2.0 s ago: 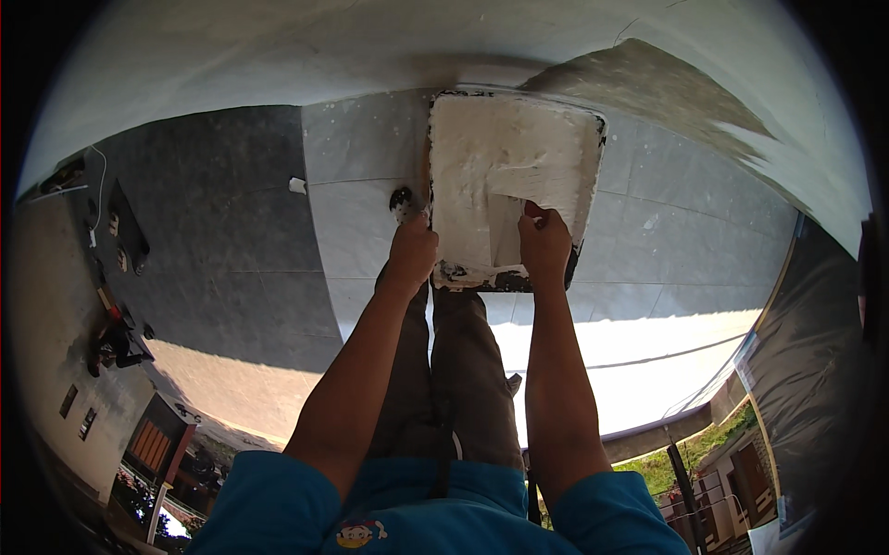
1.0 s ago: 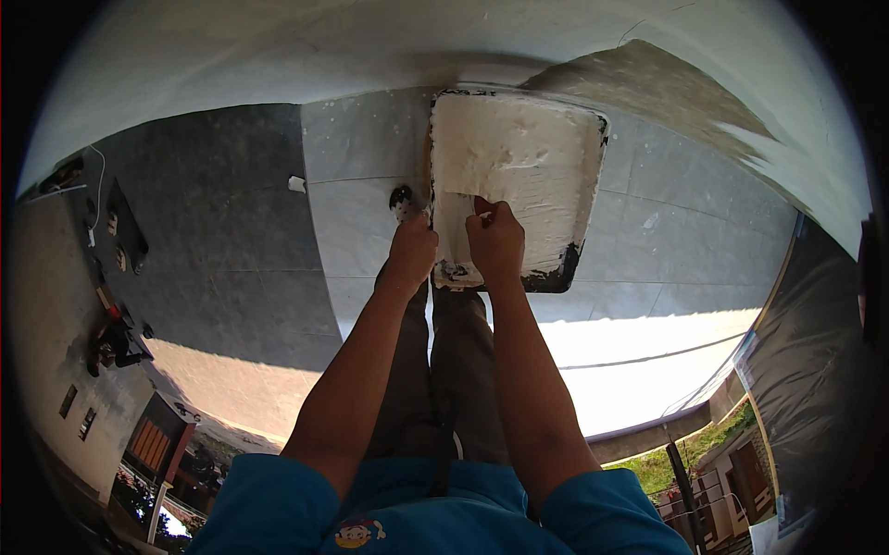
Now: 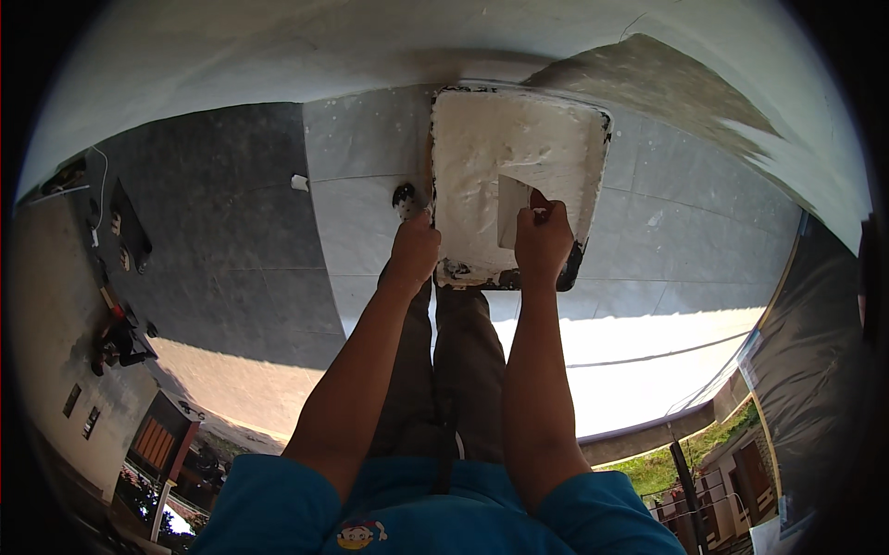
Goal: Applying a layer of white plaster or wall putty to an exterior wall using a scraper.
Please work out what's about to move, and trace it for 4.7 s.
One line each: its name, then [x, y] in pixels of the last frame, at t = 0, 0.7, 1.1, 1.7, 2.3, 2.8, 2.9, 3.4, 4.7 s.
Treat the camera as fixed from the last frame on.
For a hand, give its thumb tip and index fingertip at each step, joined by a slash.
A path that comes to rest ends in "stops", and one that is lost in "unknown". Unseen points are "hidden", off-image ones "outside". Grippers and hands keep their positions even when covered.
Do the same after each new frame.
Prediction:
red-handled plaster scraper: [520, 211] [504, 194] [482, 224] [488, 214] [463, 211] [519, 241] [534, 235] [557, 226] hidden
left hand: [434, 228]/[442, 221] [437, 225]/[447, 212] [436, 230]/[445, 222] [436, 231]/[446, 216] [437, 222]/[450, 216] [412, 238]/[420, 224] [401, 241]/[407, 223] [422, 209]/[423, 217] unknown
right hand: [529, 211]/[540, 207] [511, 195]/[519, 191] [499, 219]/[506, 215] [497, 208]/[507, 204] [481, 209]/[483, 207] [545, 250]/[538, 233] [550, 249]/[544, 229] [574, 234]/[572, 201] unknown

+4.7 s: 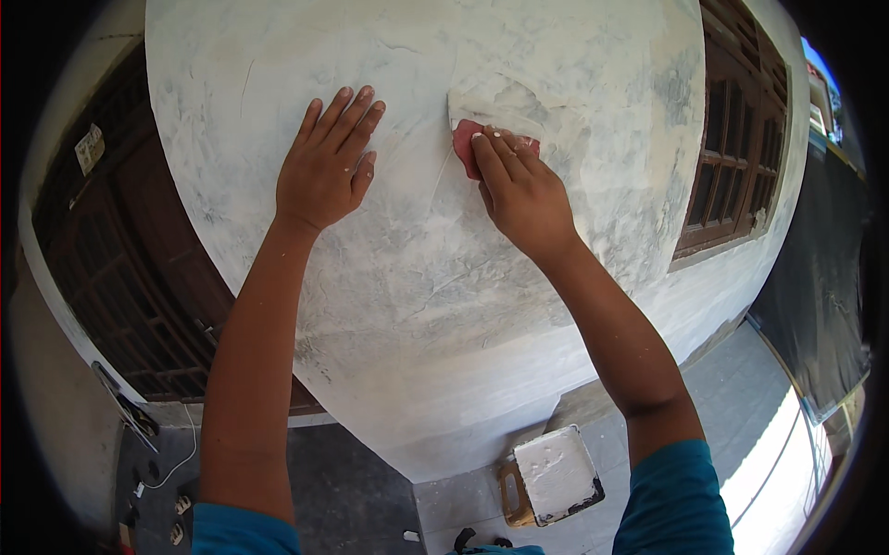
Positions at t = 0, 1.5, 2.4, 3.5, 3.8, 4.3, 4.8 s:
red-handled plaster scraper: [489, 133] [509, 112] [517, 232] [488, 98] [445, 267] [468, 233] [506, 115]
left hand: [366, 151]/[381, 107] [341, 156]/[369, 103] [334, 157]/[362, 105] [354, 157]/[377, 105] [356, 158]/[378, 106] [349, 159]/[378, 104] [343, 163]/[373, 108]
right hand: [491, 169]/[485, 138] [518, 150]/[506, 115] [510, 263]/[506, 230] [496, 142]/[479, 108] [473, 277]/[456, 247] [468, 260]/[462, 229] [497, 155]/[497, 117]

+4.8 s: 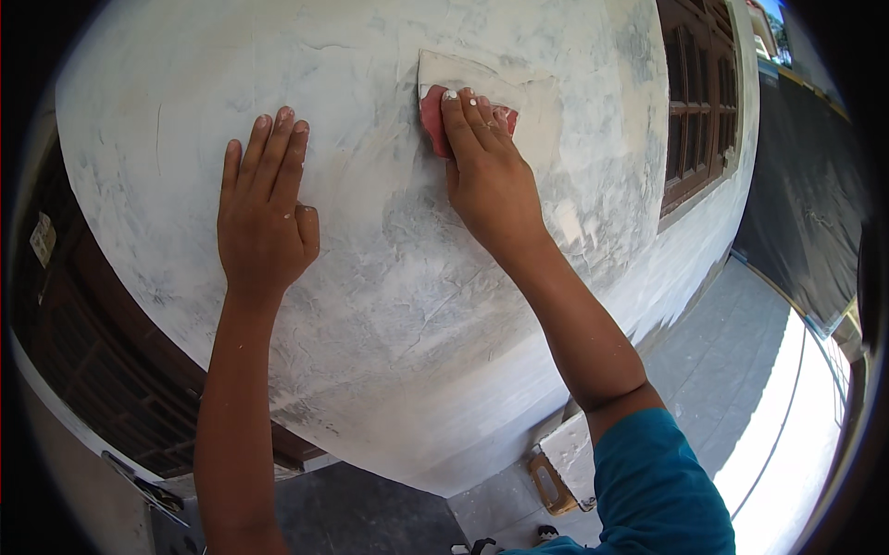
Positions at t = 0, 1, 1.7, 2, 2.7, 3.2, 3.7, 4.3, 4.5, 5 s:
red-handled plaster scraper: [464, 100] [448, 235] [490, 229] [542, 130] [520, 219] [527, 195] [542, 254] [484, 320] [567, 234] [525, 267]
right hand: [462, 149]/[454, 104] [462, 257]/[439, 230] [534, 241]/[513, 208] [560, 166]/[551, 137] [529, 249]/[523, 221] [526, 244]/[531, 203] [550, 297]/[547, 252] [504, 355]/[497, 315] [564, 283]/[564, 246] [539, 316]/[530, 273]

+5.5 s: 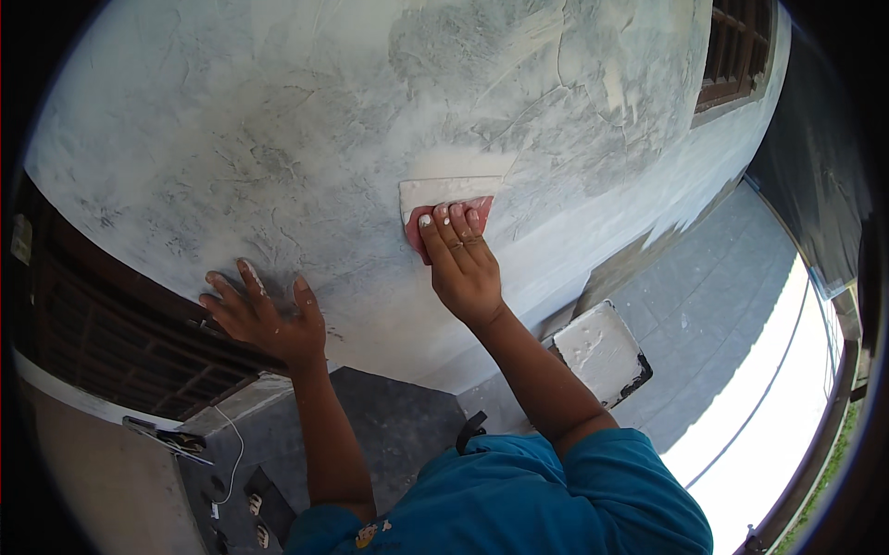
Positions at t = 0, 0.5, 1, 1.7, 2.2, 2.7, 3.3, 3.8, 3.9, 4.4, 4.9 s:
red-handled plaster scraper: [447, 211] [522, 136] [524, 143] [427, 185] [500, 265] [500, 238] [452, 258] [438, 218] [429, 277] [419, 178] [478, 162]
left hand: [289, 279]/[236, 260] [296, 286]/[253, 258] [292, 291]/[255, 264] [292, 294]/[254, 267] [306, 302]/[250, 275] [309, 298]/[247, 276] [321, 296]/[262, 268] [297, 307]/[261, 273] [299, 309]/[262, 275] [299, 299]/[270, 264] [300, 302]/[272, 265]
right hand: [436, 250]/[425, 221] [509, 195]/[515, 150] [521, 202]/[524, 152] [448, 225]/[422, 204] [510, 298]/[494, 280] [510, 267]/[491, 249] [459, 290]/[441, 270] [431, 255]/[419, 229] [426, 299]/[417, 278] [433, 224]/[408, 192] [496, 216]/[481, 179]

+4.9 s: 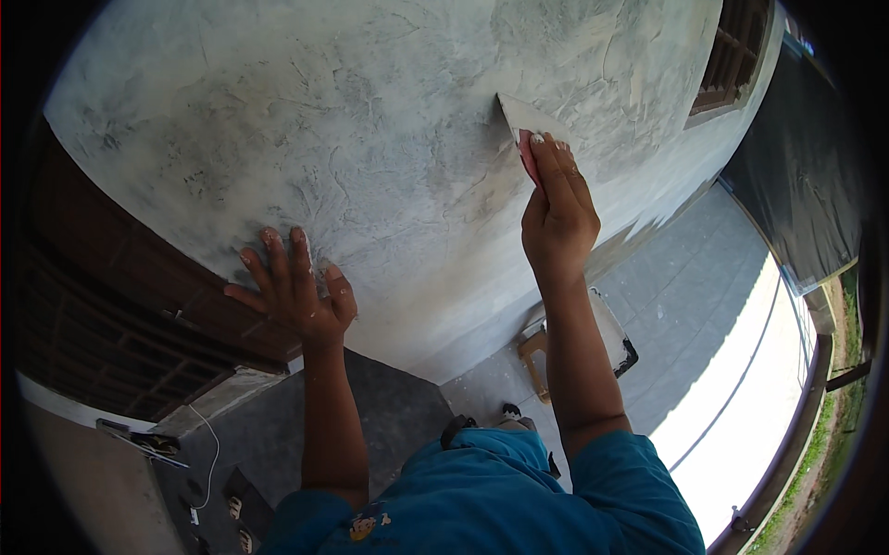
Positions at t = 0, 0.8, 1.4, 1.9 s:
red-handled plaster scraper: [531, 137] [465, 248] [525, 148] [555, 106]
left hand: [327, 269]/[297, 227] [320, 271]/[291, 234] [349, 233]/[313, 196] [353, 220]/[306, 189]
right hand: [541, 189]/[535, 152] [495, 278]/[489, 241] [549, 178]/[547, 139] [559, 141]/[557, 107]

